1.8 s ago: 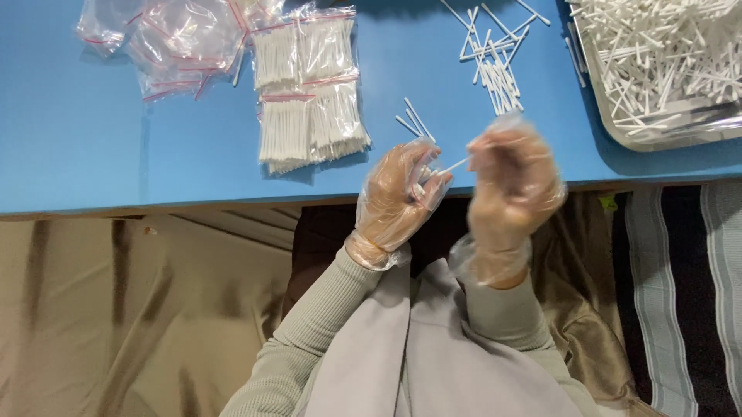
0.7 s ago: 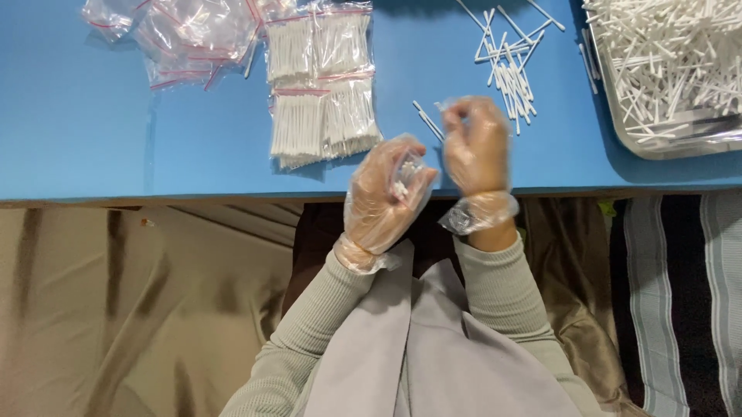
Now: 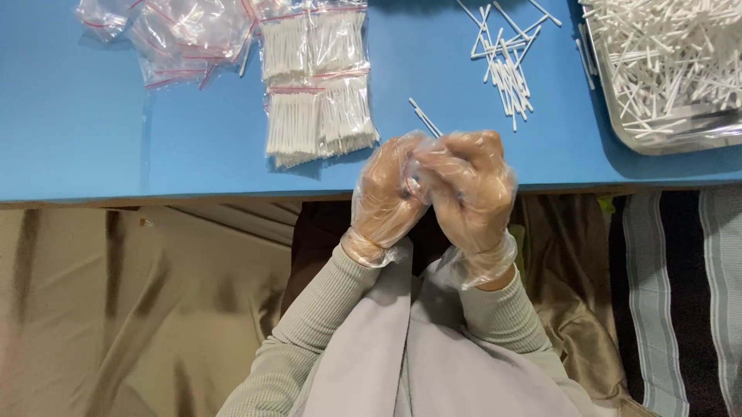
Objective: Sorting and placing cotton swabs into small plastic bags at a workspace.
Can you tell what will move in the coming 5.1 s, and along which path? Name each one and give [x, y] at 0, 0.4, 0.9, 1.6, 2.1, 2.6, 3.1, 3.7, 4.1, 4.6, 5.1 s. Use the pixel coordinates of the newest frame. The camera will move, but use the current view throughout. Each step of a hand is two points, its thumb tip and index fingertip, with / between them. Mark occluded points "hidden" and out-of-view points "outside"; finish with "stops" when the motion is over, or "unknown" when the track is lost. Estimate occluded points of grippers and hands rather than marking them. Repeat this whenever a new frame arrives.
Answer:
small clear zip bag with red seal: [413, 175] [405, 173] [411, 170] [432, 180] [408, 172] [411, 173] [426, 190] [411, 178] [423, 175] [455, 140] [461, 146]
white cotton swab: [425, 118] [425, 118] [447, 102] [456, 169] hidden hidden hidden hidden hidden hidden hidden
white cotton swab: [428, 125] [428, 125] [428, 125] [428, 125] [428, 125] [446, 126] [552, 187] hidden hidden hidden hidden
left hand: [432, 156]/[431, 139] [431, 162]/[422, 147] [436, 163]/[428, 145] [453, 171]/[447, 154] [435, 163]/[427, 145] [442, 166]/[426, 145] [461, 180]/[444, 151] [451, 167]/[423, 150] [451, 188]/[490, 155] [449, 167]/[437, 153] [445, 173]/[446, 162]
right hand: [417, 162]/[416, 162] [428, 117]/[435, 117] [453, 106]/[450, 99] [463, 156]/[484, 149] [458, 130]/[458, 124] [443, 121]/[446, 116] [540, 158]/[571, 169] [473, 175]/[467, 155] [430, 185]/[433, 160] [452, 161]/[473, 173] [439, 170]/[465, 176]

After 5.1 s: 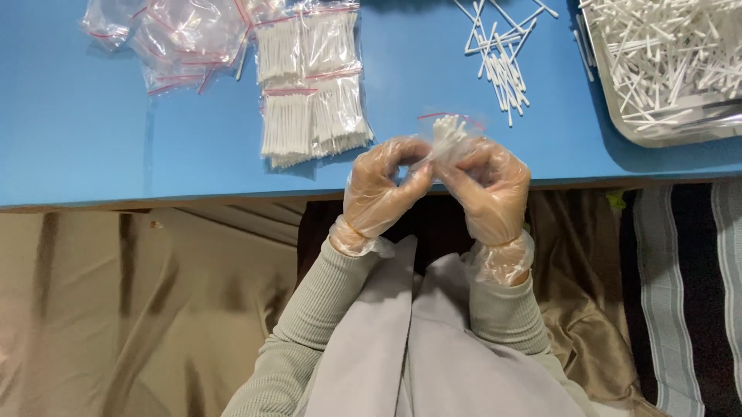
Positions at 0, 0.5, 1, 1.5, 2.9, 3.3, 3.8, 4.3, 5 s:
small clear zip bag with red seal: [449, 140] [465, 151] [450, 164] [445, 152] [456, 152] [450, 164] [450, 169] [448, 172] [436, 166]
left hand: [433, 168]/[434, 156] [445, 166]/[441, 161] [440, 161]/[443, 165] [448, 158]/[435, 160] [438, 151]/[444, 164] [448, 162]/[447, 169] [440, 165]/[447, 154] [440, 170]/[445, 167] [433, 162]/[438, 158]
right hand: [428, 165]/[454, 170] [443, 163]/[463, 169] [437, 174]/[457, 178] [441, 152]/[464, 168] [456, 152]/[479, 154] [459, 158]/[476, 142] [455, 155]/[462, 155] [451, 164]/[456, 169] [443, 156]/[438, 161]

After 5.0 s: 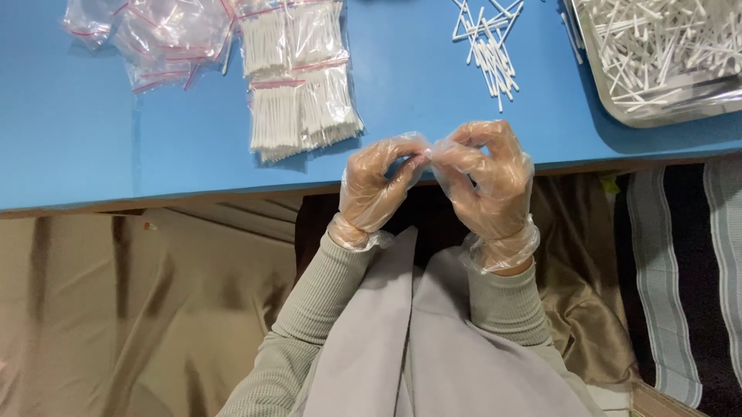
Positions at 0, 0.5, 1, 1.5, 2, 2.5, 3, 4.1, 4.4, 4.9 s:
small clear zip bag with red seal: [428, 160] [430, 158] [428, 163] [435, 167] [439, 170] [437, 171] [436, 170] [436, 176] stops
left hand: [425, 155]/[430, 152] [425, 156]/[431, 150] [427, 151]/[428, 150] [427, 157]/[424, 158] [427, 160]/[425, 158] [425, 157]/[431, 158] [426, 157]/[428, 161] [429, 162]/[427, 163] [424, 162]/[422, 166] [435, 166]/[437, 165]
right hand: [435, 149]/[429, 154] [432, 147]/[430, 148] [435, 148]/[431, 148] [452, 158]/[452, 161] [465, 154]/[469, 149] [448, 159]/[452, 163] [445, 153]/[452, 163] [456, 151]/[456, 164] [460, 155]/[464, 168] [450, 157]/[459, 169]

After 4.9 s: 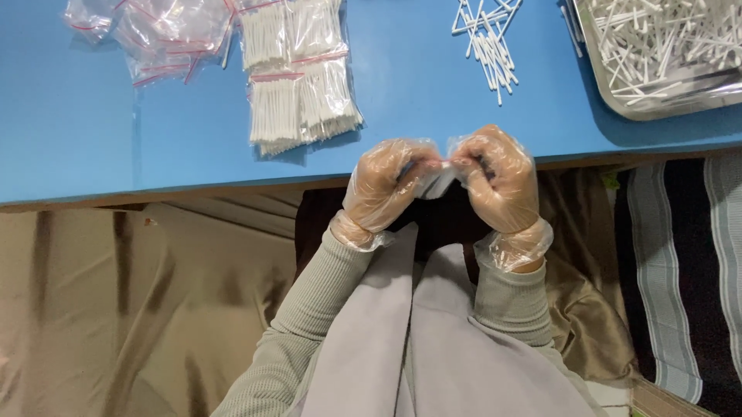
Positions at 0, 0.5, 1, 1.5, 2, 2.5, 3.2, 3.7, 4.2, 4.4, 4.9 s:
small clear zip bag with red seal: [439, 176] [419, 174] [409, 161] [404, 158] [310, 117] [297, 81] stops
handful of white cotton swabs: hidden hidden hidden hidden hidden hidden hidden [608, 41] [608, 41] [618, 37] [629, 39]
left hand: [436, 162]/[438, 160] [404, 148]/[407, 152] [395, 148]/[399, 158] [385, 141]/[386, 158] [236, 110]/[239, 113] [231, 110]/[221, 106] [267, 97]/[257, 83] [576, 81]/[582, 62] [591, 49]/[597, 12] [608, 65]/[617, 48] [616, 73]/[639, 43]
right hand: [451, 152]/[459, 165] [417, 157]/[426, 159] [412, 153]/[400, 164] [407, 153]/[398, 164] [317, 115]/[332, 58] [256, 88]/[262, 54] [514, 60]/[513, 46] [630, 59]/[643, 48] [606, 39]/outside [611, 78]/[620, 20] [615, 58]/[626, 44]

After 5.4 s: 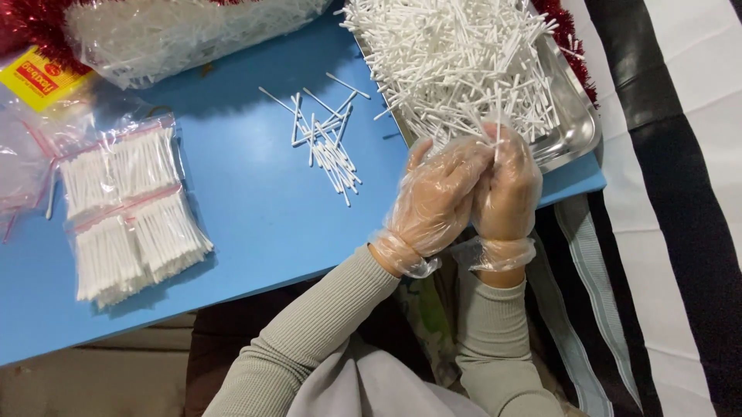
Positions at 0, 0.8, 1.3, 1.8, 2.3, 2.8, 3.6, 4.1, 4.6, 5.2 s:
handful of white cotton swabs: [481, 148] [325, 150] [311, 143] stops
white cotton swab: hidden hidden hidden [348, 161] [345, 197] [321, 228] hidden hidden hidden hidden
white cotton swab: hidden hidden hidden hidden hidden hidden hidden [318, 158] [314, 204] hidden
left hand: [480, 177]/[498, 154] [338, 180]/[336, 168] [308, 199]/[305, 188] [313, 203]/[307, 192] [302, 216]/[298, 194] [293, 243]/[296, 248] [305, 188]/[299, 184] [319, 155]/[310, 154] [310, 229]/[297, 211] [322, 206]/[312, 197]
right hand: [479, 145]/[483, 128] [342, 184]/[337, 156] [357, 203]/[369, 156] [337, 155]/[338, 145] [350, 204]/[361, 204] [339, 224]/[349, 219] [332, 174]/[327, 170] [356, 152]/[356, 150] [332, 232]/[342, 231] [352, 187]/[351, 187]

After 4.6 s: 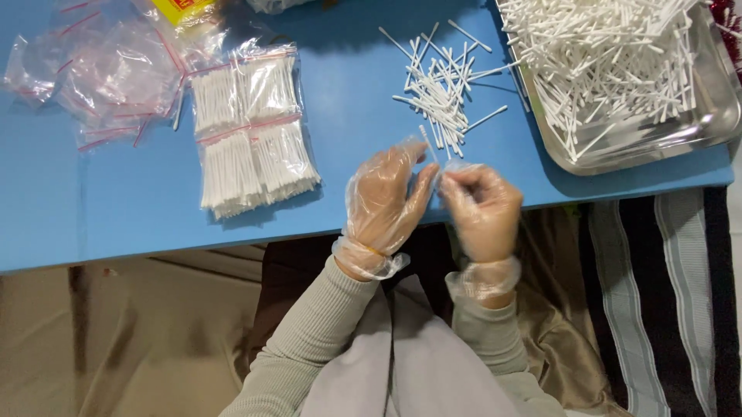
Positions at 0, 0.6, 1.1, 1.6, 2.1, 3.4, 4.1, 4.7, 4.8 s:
white cotton swab: [431, 148] hidden hidden hidden hidden hidden [403, 160] stops
white cotton swab: hidden hidden [465, 128] [444, 159] [401, 146] hidden [404, 160] hidden hidden
white cotton swab: [486, 118] [486, 118] [486, 118] [486, 118] [486, 118] [486, 118] [486, 118] [510, 93] [512, 97]
left hand: [439, 166]/[426, 148] [439, 151]/[430, 141] [431, 152]/[434, 135] [412, 176]/[409, 155] [409, 173]/[401, 162] [409, 173]/[405, 148] [487, 109]/[483, 110] [497, 110]/[481, 125] [496, 120]/[481, 125]
right hand: [440, 180]/[451, 180] [469, 137]/[469, 137] [469, 128]/[469, 129] [473, 134]/[467, 145] [408, 127]/[409, 124] [445, 151]/[441, 145] [499, 123]/[500, 117] [511, 127]/[502, 122] [517, 132]/[508, 127]

